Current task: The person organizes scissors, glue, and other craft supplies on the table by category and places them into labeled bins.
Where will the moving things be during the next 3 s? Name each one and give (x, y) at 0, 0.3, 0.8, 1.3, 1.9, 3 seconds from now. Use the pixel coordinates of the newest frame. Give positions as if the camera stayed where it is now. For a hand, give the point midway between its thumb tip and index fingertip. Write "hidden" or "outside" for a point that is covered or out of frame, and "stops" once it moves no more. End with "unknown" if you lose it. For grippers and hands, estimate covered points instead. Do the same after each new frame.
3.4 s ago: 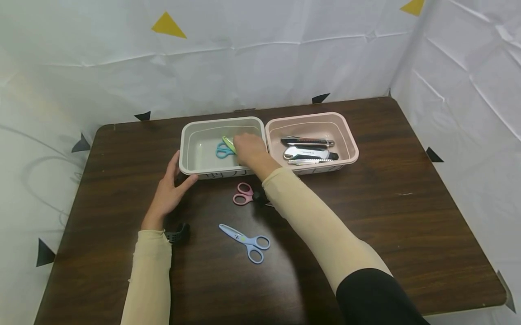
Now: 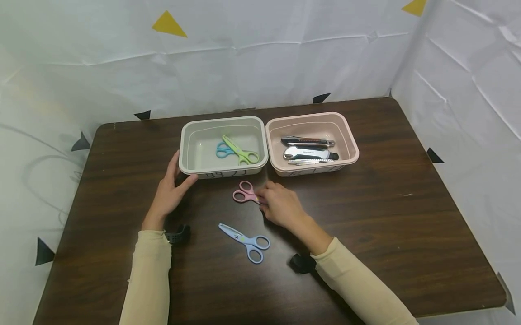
pink scissors: (254, 196) (253, 198) (254, 209) (254, 217) (244, 186) (232, 153)
right hand: (261, 199) (260, 199) (262, 208) (263, 214) (255, 184) (240, 152)

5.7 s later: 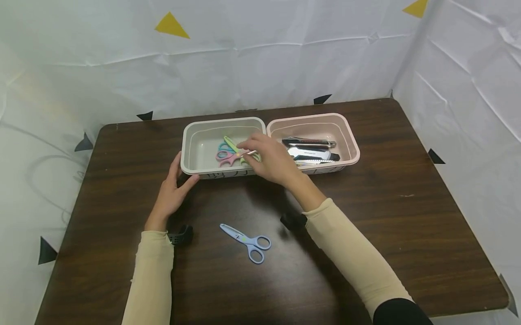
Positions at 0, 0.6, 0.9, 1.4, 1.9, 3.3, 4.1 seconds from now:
pale lavender-blue scissors: (247, 241) (247, 241) (247, 241) (247, 241) (248, 243) (254, 232) (244, 158)
right hand: (244, 153) (251, 202) (252, 224) (246, 243) (251, 245) (257, 230) (248, 160)

